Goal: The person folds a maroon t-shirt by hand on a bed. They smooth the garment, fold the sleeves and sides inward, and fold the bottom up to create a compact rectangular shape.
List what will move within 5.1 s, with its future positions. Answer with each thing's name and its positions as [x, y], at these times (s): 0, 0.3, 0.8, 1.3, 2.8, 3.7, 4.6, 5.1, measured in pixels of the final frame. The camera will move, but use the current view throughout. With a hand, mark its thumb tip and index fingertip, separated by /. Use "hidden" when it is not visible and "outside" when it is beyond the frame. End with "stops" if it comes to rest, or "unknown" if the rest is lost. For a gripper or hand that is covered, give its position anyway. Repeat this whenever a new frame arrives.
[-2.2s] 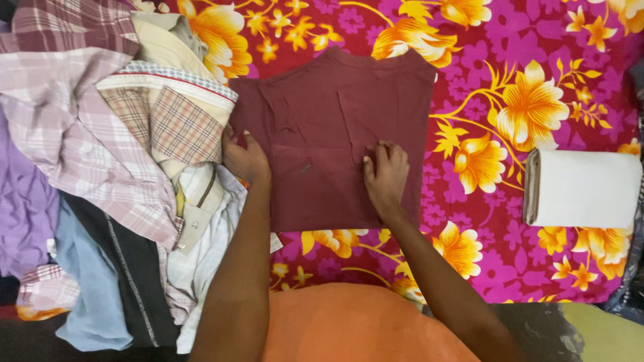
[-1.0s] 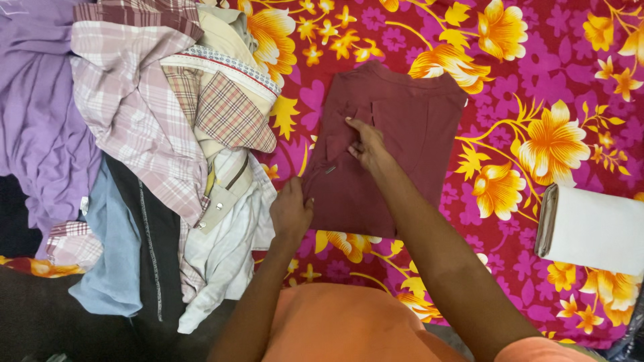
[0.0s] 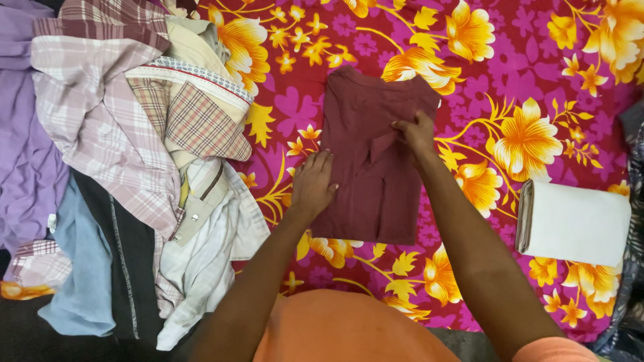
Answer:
maroon t-shirt: [374, 158] [376, 159] [378, 154] [378, 154] [378, 154] [378, 154] [376, 145] [377, 143]
left hand: [336, 184]/[330, 154] [340, 166]/[328, 145] [342, 159]/[329, 131] [347, 151]/[332, 126] [361, 121]/[355, 93] [340, 141]/[331, 115] [322, 213]/[309, 204] [324, 229]/[320, 185]
right hand: [396, 125]/[408, 121] [408, 130]/[418, 113] [329, 121]/[328, 93] [373, 97]/[381, 82] [361, 134]/[371, 115] [389, 133]/[405, 112] [354, 207]/[365, 197] [320, 184]/[320, 159]

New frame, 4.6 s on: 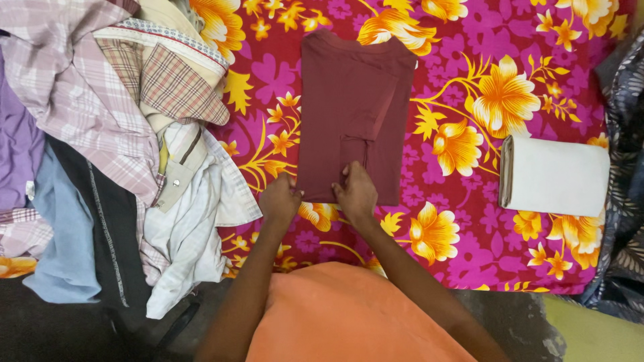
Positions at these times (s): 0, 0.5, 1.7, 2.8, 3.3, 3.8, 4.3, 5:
left hand: [305, 192]/[292, 185] [307, 207]/[300, 163] [344, 162]/[332, 133] [348, 184]/[328, 149] [307, 161]/[294, 131] [352, 156]/[340, 126] [354, 163]/[343, 131] [316, 177]/[296, 161]
right hand: [336, 184]/[346, 173] [300, 162]/[300, 137] [377, 144]/[391, 125] [365, 190]/[382, 162] [390, 172]/[412, 146] [368, 157]/[385, 135] [357, 165]/[384, 138] [383, 181]/[403, 170]

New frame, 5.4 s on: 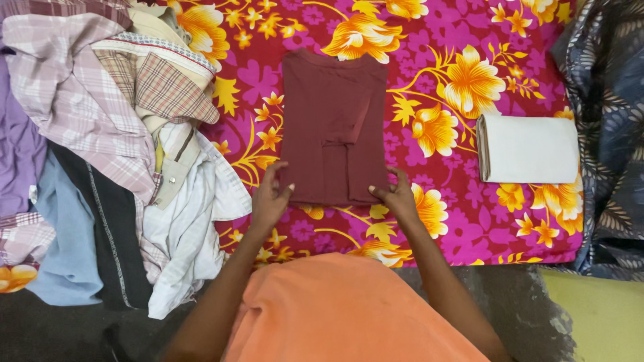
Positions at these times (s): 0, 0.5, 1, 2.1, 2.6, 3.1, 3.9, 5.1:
maroon t-shirt: [333, 129] [331, 121] [324, 121] [323, 141] [319, 138] [319, 138] [319, 138] [321, 146]
left hand: [293, 189]/[284, 167] [281, 130]/[296, 140] [288, 115]/[281, 124] [280, 159]/[264, 151] [322, 162]/[322, 137] [322, 161]/[318, 131] [299, 114]/[299, 95] [285, 135]/[261, 128]
right hand: [371, 188]/[387, 166] [401, 135]/[381, 147] [370, 124]/[372, 123] [366, 170]/[377, 169] [327, 160]/[329, 134] [327, 153]/[339, 130] [353, 122]/[368, 104] [363, 140]/[383, 131]

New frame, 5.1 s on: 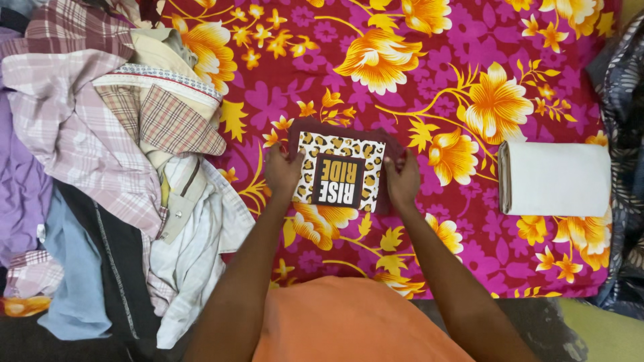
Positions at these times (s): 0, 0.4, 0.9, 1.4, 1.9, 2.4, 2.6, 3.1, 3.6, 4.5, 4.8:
maroon t-shirt: [341, 167] [334, 140] [334, 143] [333, 144] [333, 144] [333, 144] [338, 150] [353, 108] [350, 165] [339, 164] [339, 164]
left hand: [303, 153]/[278, 144] [286, 127]/[279, 126] [285, 169]/[274, 181] [337, 140]/[331, 115] [339, 143]/[335, 115] [312, 125]/[301, 98] [300, 122]/[294, 106] [302, 106]/[296, 93] [298, 197]/[289, 195] [298, 154]/[285, 147] [340, 144]/[342, 121]
right hand: [386, 158]/[408, 148] [406, 126]/[414, 117] [382, 186]/[388, 190] [348, 132]/[367, 109] [353, 148]/[374, 126] [380, 155]/[395, 139] [377, 132]/[399, 115] [422, 104]/[431, 98] [409, 216]/[408, 207] [376, 169]/[395, 156] [340, 144]/[349, 121]

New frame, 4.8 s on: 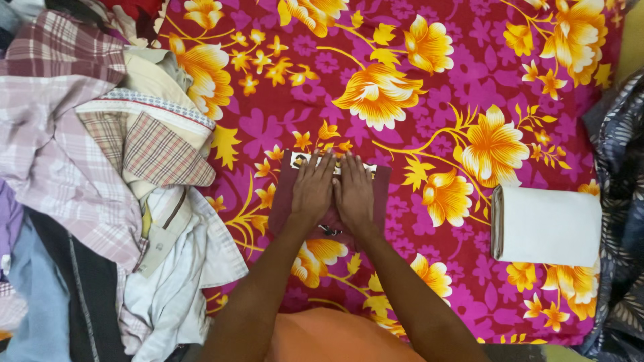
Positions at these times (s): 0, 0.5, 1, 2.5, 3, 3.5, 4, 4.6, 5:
maroon t-shirt: [330, 198] [330, 198] [330, 198] [374, 250] [473, 260] [594, 235] [547, 227] [565, 226] [565, 226]
left hand: [334, 179]/[337, 155] [335, 182]/[328, 152] [321, 201]/[291, 173] [315, 224]/[318, 221] [418, 234]/[416, 231] [553, 229]/[543, 233] [498, 233]/[475, 222] [542, 229]/[537, 195] [541, 226]/[533, 191]
right hand: [334, 178]/[344, 155] [334, 181]/[351, 152] [350, 202]/[381, 180] [429, 247]/[422, 235] [531, 258]/[516, 241] [640, 237]/[621, 221] [589, 224]/[609, 219] [545, 212]/[560, 190] [547, 211]/[564, 188]

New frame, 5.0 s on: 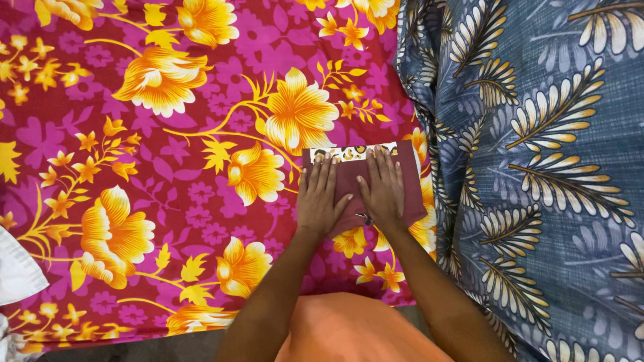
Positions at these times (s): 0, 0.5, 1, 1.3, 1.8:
left hand: [352, 195]/[332, 159] [343, 200]/[319, 166] [350, 220]/[332, 179] [341, 225]/[321, 186] [320, 232]/[306, 197]
right hand: [358, 177]/[371, 150] [400, 184]/[428, 168] [368, 194]/[387, 169] [379, 200]/[403, 176] [345, 209]/[353, 191]

